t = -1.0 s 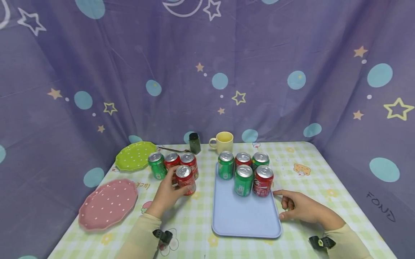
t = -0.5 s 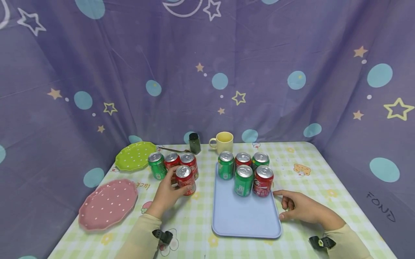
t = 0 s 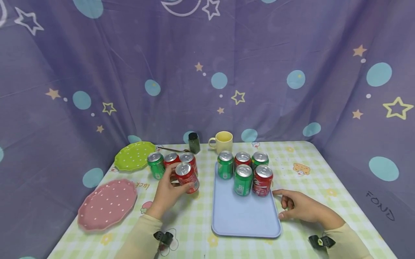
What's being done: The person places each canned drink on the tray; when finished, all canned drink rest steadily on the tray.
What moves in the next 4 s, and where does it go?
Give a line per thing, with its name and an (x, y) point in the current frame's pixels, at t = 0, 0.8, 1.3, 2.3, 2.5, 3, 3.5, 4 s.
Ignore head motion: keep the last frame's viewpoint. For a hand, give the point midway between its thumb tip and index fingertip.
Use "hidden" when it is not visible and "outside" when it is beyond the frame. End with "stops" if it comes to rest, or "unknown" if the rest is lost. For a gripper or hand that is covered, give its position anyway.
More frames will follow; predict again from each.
red soda can: (187, 178) (220, 177) (225, 178) stops
left hand: (183, 174) (217, 174) (221, 174) (202, 163) (171, 153) (150, 159) (150, 162) (144, 160)

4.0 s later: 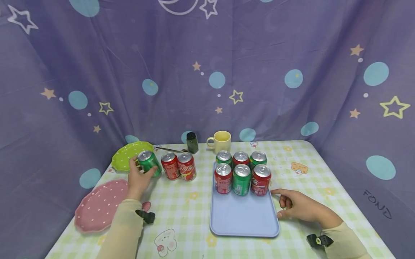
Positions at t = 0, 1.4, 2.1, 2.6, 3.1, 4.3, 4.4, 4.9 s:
green soda can: (149, 163) (215, 179) (252, 194) (263, 199) stops
left hand: (142, 160) (211, 176) (249, 192) (260, 196) (262, 194) (163, 152) (163, 154) (167, 164)

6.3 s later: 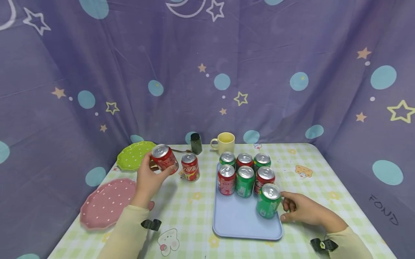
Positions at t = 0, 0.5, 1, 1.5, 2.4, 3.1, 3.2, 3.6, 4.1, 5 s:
red soda can: (165, 159) (189, 169) (222, 186) (244, 198) (248, 200) stops
red cola can with yellow print: (190, 167) (190, 167) (190, 167) (190, 167) (190, 167) (190, 167) (190, 167) (190, 167) (190, 166) (200, 179)
left hand: (162, 158) (187, 169) (219, 185) (239, 196) (243, 197) (218, 167) (203, 157) (183, 156) (187, 163) (197, 176)

